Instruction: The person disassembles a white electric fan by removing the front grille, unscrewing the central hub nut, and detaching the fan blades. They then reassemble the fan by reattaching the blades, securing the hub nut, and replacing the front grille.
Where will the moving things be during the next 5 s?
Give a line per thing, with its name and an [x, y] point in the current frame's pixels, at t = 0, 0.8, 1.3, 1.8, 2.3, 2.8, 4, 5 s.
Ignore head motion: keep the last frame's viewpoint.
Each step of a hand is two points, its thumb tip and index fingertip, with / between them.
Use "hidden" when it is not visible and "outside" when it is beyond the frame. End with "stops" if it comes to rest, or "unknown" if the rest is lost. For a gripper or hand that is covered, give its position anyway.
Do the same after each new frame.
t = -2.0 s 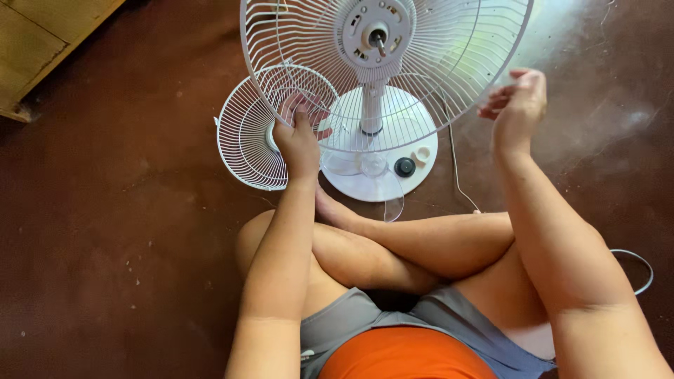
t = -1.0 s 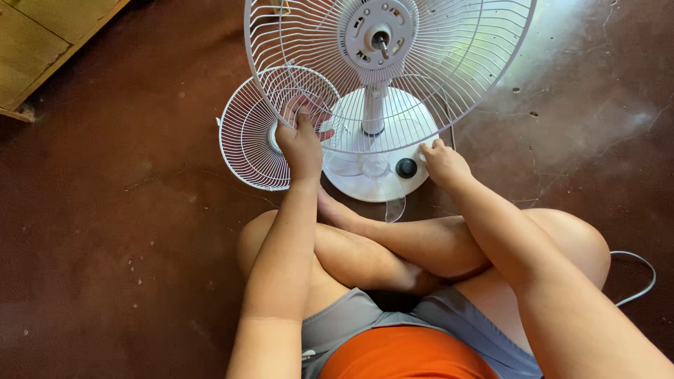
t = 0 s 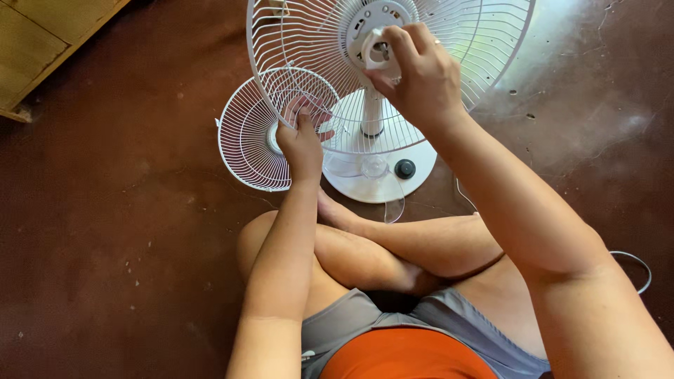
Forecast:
right hand: [369, 74]/[388, 33] [376, 63]/[385, 31] [386, 64]/[386, 12] [382, 76]/[406, 56] [378, 76]/[399, 46] [381, 66]/[384, 24] [377, 73]/[398, 55] [383, 78]/[399, 56]

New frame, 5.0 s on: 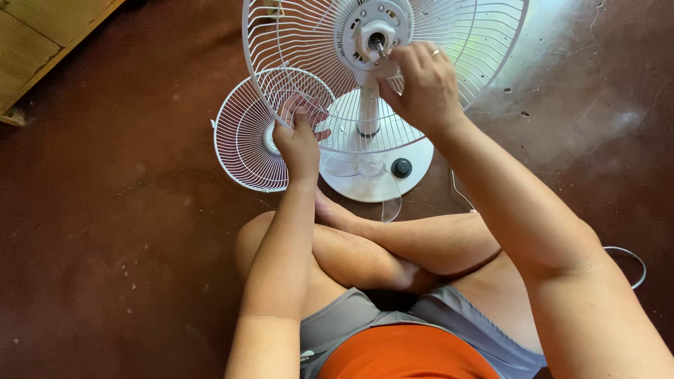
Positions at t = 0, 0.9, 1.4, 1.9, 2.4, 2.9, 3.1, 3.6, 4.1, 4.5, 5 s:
right hand: [378, 77]/[394, 55] [394, 61]/[395, 36] [390, 79]/[391, 63] [386, 57]/[368, 29] [369, 60]/[395, 28] [364, 57]/[394, 44] [360, 59]/[390, 51] [376, 60]/[384, 29] [372, 68]/[370, 18] [367, 60]/[386, 29] [364, 65]/[384, 15]

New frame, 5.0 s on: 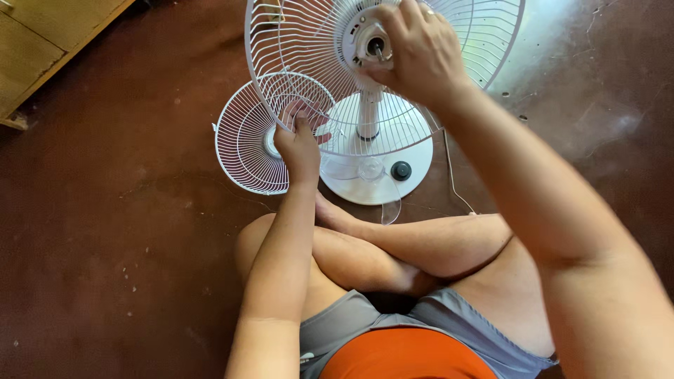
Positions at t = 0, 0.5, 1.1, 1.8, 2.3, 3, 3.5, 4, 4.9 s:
right hand: [363, 70]/[383, 21] [363, 64]/[392, 38] [384, 65]/[355, 36] [352, 53]/[388, 30] [383, 56]/[376, 31] [352, 65]/[389, 20] [364, 58]/[392, 30] [365, 69]/[383, 27] [359, 58]/[392, 39]

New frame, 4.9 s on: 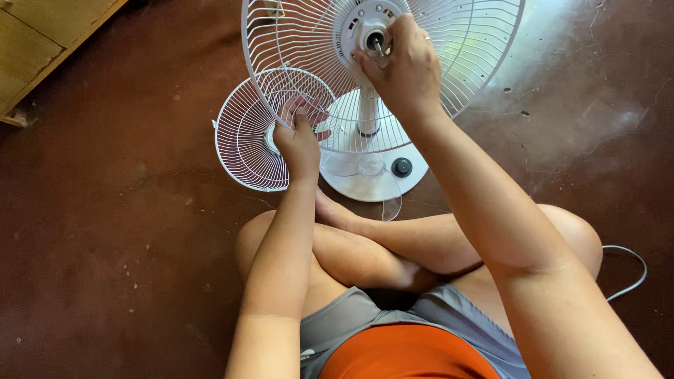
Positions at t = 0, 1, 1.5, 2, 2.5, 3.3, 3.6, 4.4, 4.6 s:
clear plastic fan blades: [371, 164] [370, 166] [427, 141] [666, 106] [503, 110] [424, 117] [401, 132] [387, 73] [384, 66]
left hand: [302, 109]/[302, 96] [303, 109]/[301, 96] [303, 109]/[303, 96] [302, 111]/[302, 98] [302, 110]/[301, 99] [288, 155]/[309, 132] [335, 142]/[355, 140] [259, 121]/[249, 109] [300, 121]/[271, 106]
right hand: [359, 54]/[391, 35] [387, 189]/[388, 192] [447, 163]/[447, 174] [672, 168]/[655, 166] [513, 154]/[505, 156] [446, 157]/[441, 159] [428, 162]/[429, 155] [404, 80]/[402, 58] [400, 72]/[399, 51]

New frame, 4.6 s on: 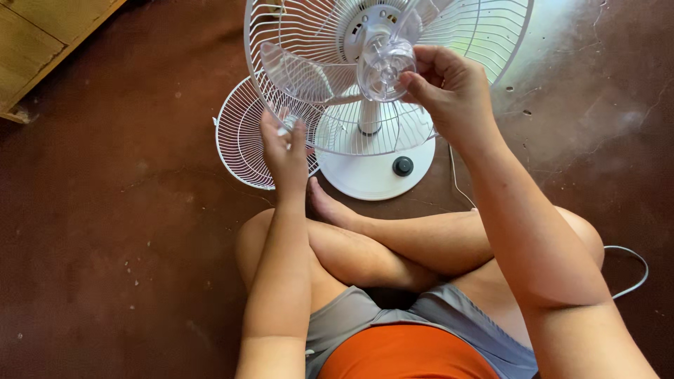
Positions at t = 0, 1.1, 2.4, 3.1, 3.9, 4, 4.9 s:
clear plastic fan blades: [386, 69] [382, 58] [384, 59] [382, 54] stops
black round hub cap: [402, 165] [402, 165] [402, 165] [402, 165] [388, 176] [373, 186] [382, 65]
left hand: [301, 123]/[272, 106] [306, 122]/[304, 105] [297, 69]/[296, 75] [297, 72]/[296, 79] [299, 74]/[297, 83] stops
right hand: [403, 75]/[402, 54] [393, 63]/[397, 47] [394, 63]/[396, 46] [381, 191]/[388, 184] [392, 179]/[394, 171] [378, 198]/[379, 182] [384, 83]/[397, 69]

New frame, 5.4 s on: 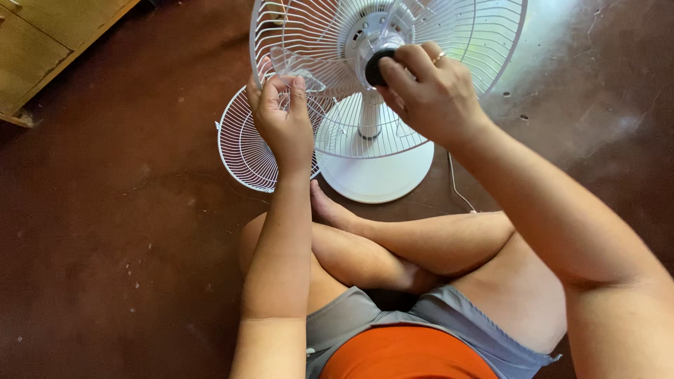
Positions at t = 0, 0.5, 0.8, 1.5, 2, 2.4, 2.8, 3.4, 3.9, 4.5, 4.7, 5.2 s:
right hand: [380, 85]/[388, 68] [381, 95]/[375, 73] [375, 83]/[392, 60] [374, 94]/[404, 59] [388, 94]/[371, 78] [371, 92]/[403, 62] [391, 89]/[377, 74] [382, 86]/[396, 61] [394, 88]/[381, 68] [394, 83]/[380, 65] [390, 90]/[374, 78] [379, 84]/[391, 62]

